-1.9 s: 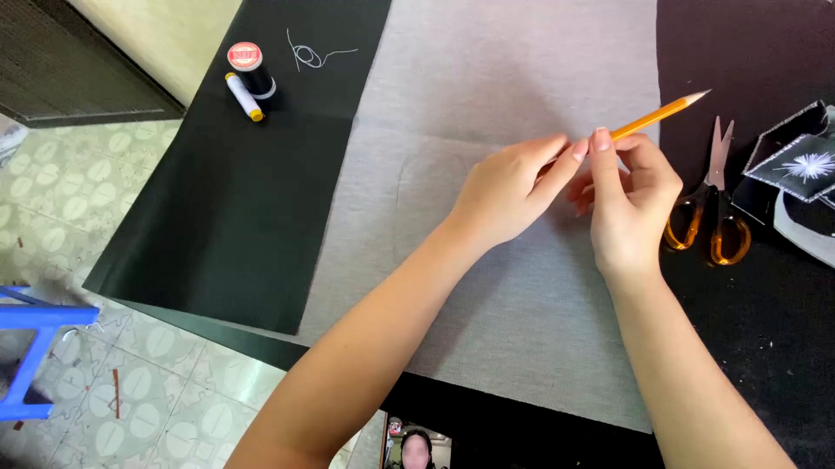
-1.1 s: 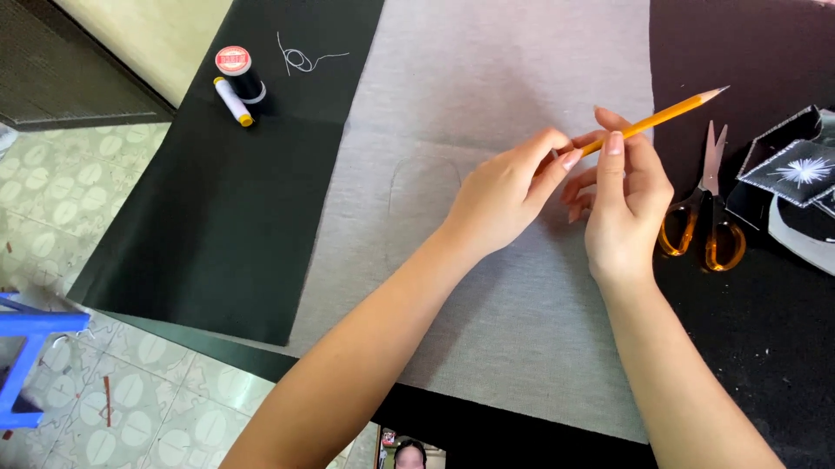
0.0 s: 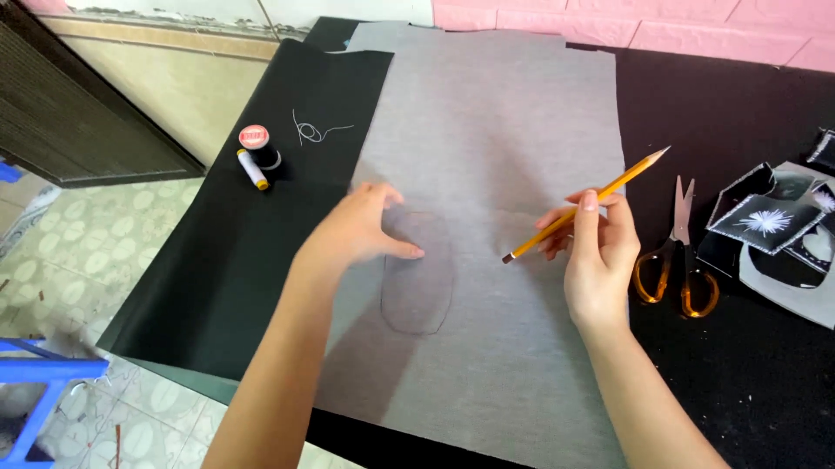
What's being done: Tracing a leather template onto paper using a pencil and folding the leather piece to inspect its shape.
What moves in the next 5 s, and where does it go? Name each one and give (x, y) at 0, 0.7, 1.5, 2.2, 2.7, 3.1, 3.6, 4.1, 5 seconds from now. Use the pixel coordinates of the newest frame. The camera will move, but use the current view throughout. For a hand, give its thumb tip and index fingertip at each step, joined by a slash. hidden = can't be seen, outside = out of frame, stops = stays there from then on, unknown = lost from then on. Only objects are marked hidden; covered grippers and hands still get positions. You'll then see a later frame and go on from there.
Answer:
yellow pencil: (586, 205) (569, 231) (577, 228) (577, 231) (579, 231) (579, 235) (583, 236) (578, 236) (575, 229)
oval black and grey leather piece: (417, 272) (482, 261) (493, 259) (494, 254) (487, 259) (484, 270) (502, 274) (503, 268) (500, 264)
left hand: (417, 263)/(396, 205) (479, 209)/(477, 193) (481, 215)/(487, 200) (493, 238)/(497, 202) (491, 228)/(498, 213) (494, 227)/(498, 227) (497, 227)/(503, 228) (492, 222)/(496, 231) (498, 227)/(500, 208)
right hand: (593, 194)/(571, 201) (520, 241)/(558, 243) (524, 228)/(567, 232) (519, 225)/(570, 238) (515, 233)/(569, 238) (519, 232)/(574, 241) (522, 237)/(581, 242) (518, 242)/(576, 242) (506, 226)/(563, 234)

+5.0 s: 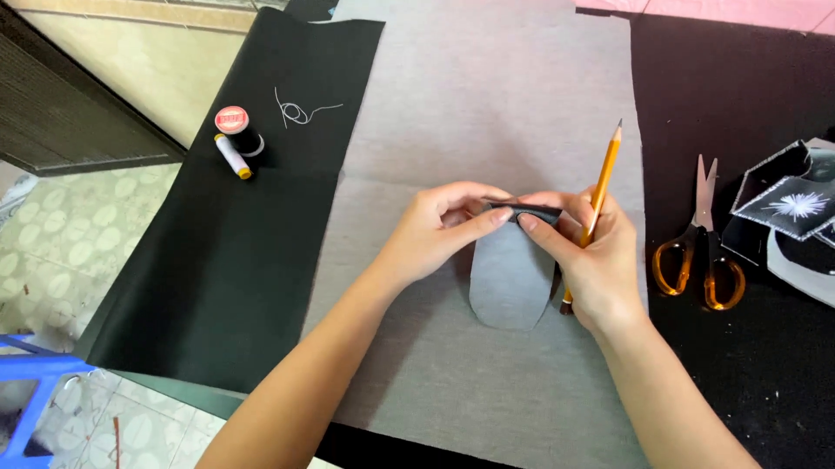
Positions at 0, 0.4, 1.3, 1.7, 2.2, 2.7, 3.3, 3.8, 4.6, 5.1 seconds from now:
oval black and grey leather piece: (511, 258) (511, 262) (509, 247) (509, 247) (503, 251) (504, 266) (503, 252) (498, 241) (507, 224) (504, 240)
left hand: (508, 215)/(509, 194) (501, 210)/(506, 200) (507, 213)/(506, 180) (510, 227)/(510, 201) (496, 208)/(478, 228) (502, 205)/(501, 200) (478, 185)/(483, 185) (467, 178)/(475, 165) (482, 194)/(486, 174) (513, 228)/(516, 204)
right hand: (516, 214)/(581, 222) (520, 224)/(580, 224) (510, 219)/(573, 225) (519, 220)/(577, 226) (512, 226)/(575, 227) (528, 214)/(584, 229) (528, 212)/(578, 228) (527, 211)/(574, 228) (541, 204)/(590, 225) (514, 216)/(570, 232)

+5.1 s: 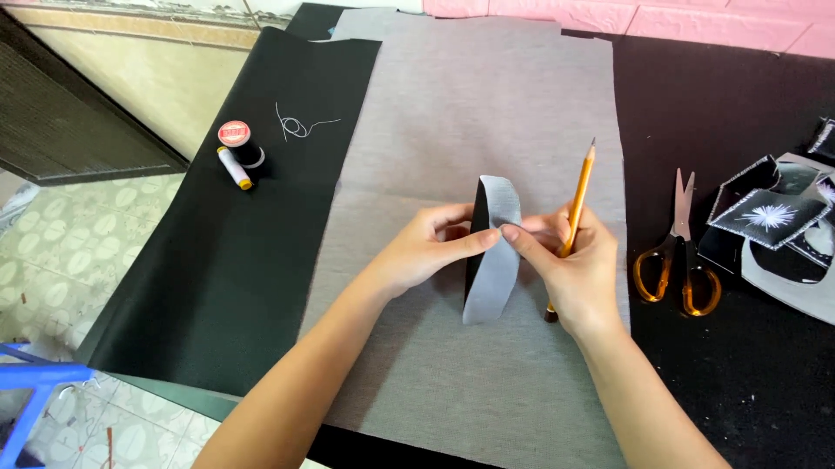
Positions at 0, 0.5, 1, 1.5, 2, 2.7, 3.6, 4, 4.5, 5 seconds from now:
yellow pencil: (571, 229) (550, 236) (562, 235) (561, 234) (556, 235) (555, 236) (561, 236) (566, 232) (562, 231) (574, 231)
oval black and grey leather piece: (493, 248) (469, 214) (468, 212) (468, 212) (466, 213) (464, 209) (475, 212) (481, 206) (474, 206) (482, 209)
left hand: (501, 235)/(505, 213) (479, 201)/(468, 188) (476, 200)/(462, 175) (465, 182)/(471, 172) (459, 185)/(465, 169) (457, 184)/(460, 163) (452, 178)/(453, 148) (445, 178)/(437, 145) (446, 179)/(434, 148) (451, 181)/(440, 146)
right hand: (503, 224)/(556, 240) (483, 251)/(540, 249) (490, 236)/(547, 244) (490, 232)/(535, 239) (492, 229)/(543, 245) (480, 235)/(536, 243) (496, 225)/(542, 246) (509, 229)/(556, 243) (484, 237)/(544, 242) (516, 219)/(561, 239)

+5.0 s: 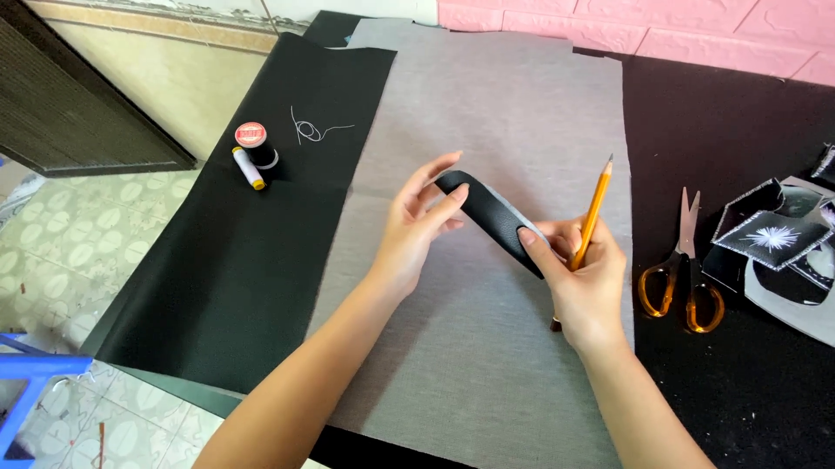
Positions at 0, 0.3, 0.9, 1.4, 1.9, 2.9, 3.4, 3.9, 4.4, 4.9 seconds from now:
yellow pencil: (583, 242) (589, 240) (573, 240) (569, 240) (570, 239) (571, 241) (558, 250) (555, 249) (568, 240) (570, 238)
left hand: (466, 189)/(456, 155) (497, 210)/(489, 181) (498, 207)/(471, 171) (511, 211)/(495, 177) (503, 214)/(479, 172) (501, 207)/(476, 157) (495, 198)/(485, 182) (501, 201)/(492, 179) (495, 202)/(493, 162) (513, 220)/(505, 173)
right hand: (527, 229)/(570, 250) (531, 228)/(574, 249) (497, 242)/(549, 248) (496, 251)/(552, 253) (501, 242)/(552, 252) (516, 232)/(557, 255) (511, 237)/(542, 258) (499, 246)/(537, 263) (526, 229)/(554, 250) (508, 236)/(554, 246)

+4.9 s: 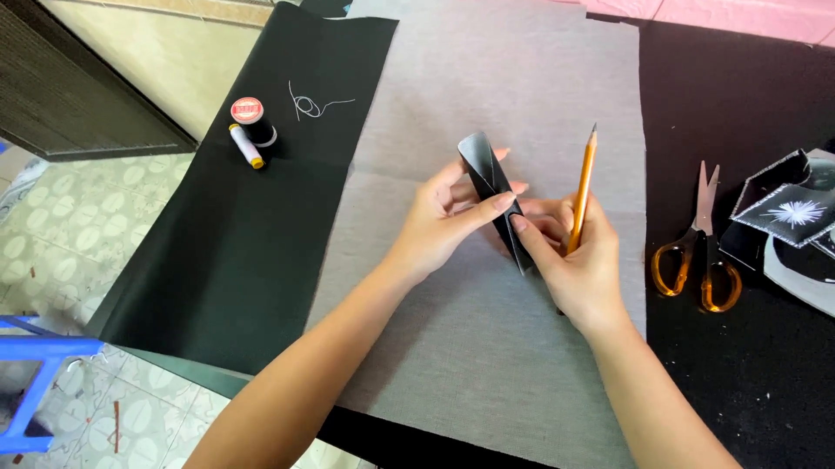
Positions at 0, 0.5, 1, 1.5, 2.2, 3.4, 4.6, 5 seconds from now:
yellow pencil: (578, 219) (573, 221) (576, 220) (576, 219) (562, 228) (595, 221) (574, 225) (570, 229)
oval black and grey leather piece: (497, 202) (497, 202) (493, 205) (493, 208) (479, 202) (514, 190) (491, 201) (490, 209)
left hand: (518, 201)/(510, 150) (516, 197)/(504, 163) (514, 191)/(502, 172) (495, 163)/(500, 175) (461, 153)/(468, 166) (521, 202)/(518, 157) (500, 181)/(495, 176) (496, 177)/(495, 180)
right hand: (513, 217)/(561, 228) (499, 227)/(555, 236) (503, 225)/(558, 235) (500, 224)/(553, 234) (482, 230)/(536, 246) (522, 209)/(576, 234) (504, 224)/(549, 247) (503, 223)/(548, 252)

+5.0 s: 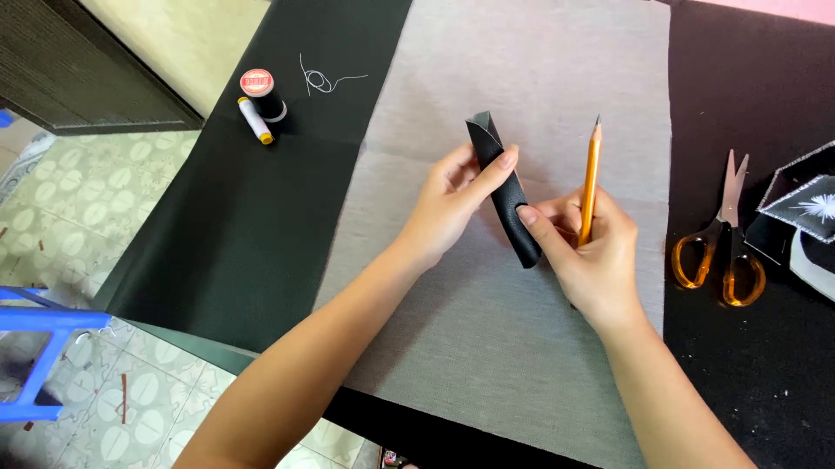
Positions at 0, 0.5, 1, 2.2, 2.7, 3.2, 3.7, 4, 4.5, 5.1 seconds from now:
yellow pencil: (587, 212) (592, 214) (585, 217) (586, 218) (584, 218) (584, 220) (583, 220) (585, 219) (643, 206) (619, 208)
oval black and grey leather piece: (505, 190) (506, 195) (507, 193) (501, 197) (498, 199) (497, 201) (498, 200) (502, 203) (540, 195) (517, 214)
left hand: (514, 156)/(511, 160) (518, 153)/(516, 169) (516, 154)/(518, 173) (483, 137)/(511, 175) (463, 132)/(507, 178) (451, 129)/(500, 170) (451, 128)/(492, 159) (463, 119)/(494, 161) (545, 204)/(511, 128) (505, 178)/(519, 178)
right hand: (518, 205)/(562, 236) (523, 204)/(564, 235) (509, 207)/(552, 239) (513, 210)/(554, 234) (510, 217)/(553, 237) (505, 222)/(546, 237) (508, 225)/(553, 237) (520, 207)/(570, 238) (609, 178)/(625, 214) (554, 204)/(602, 212)

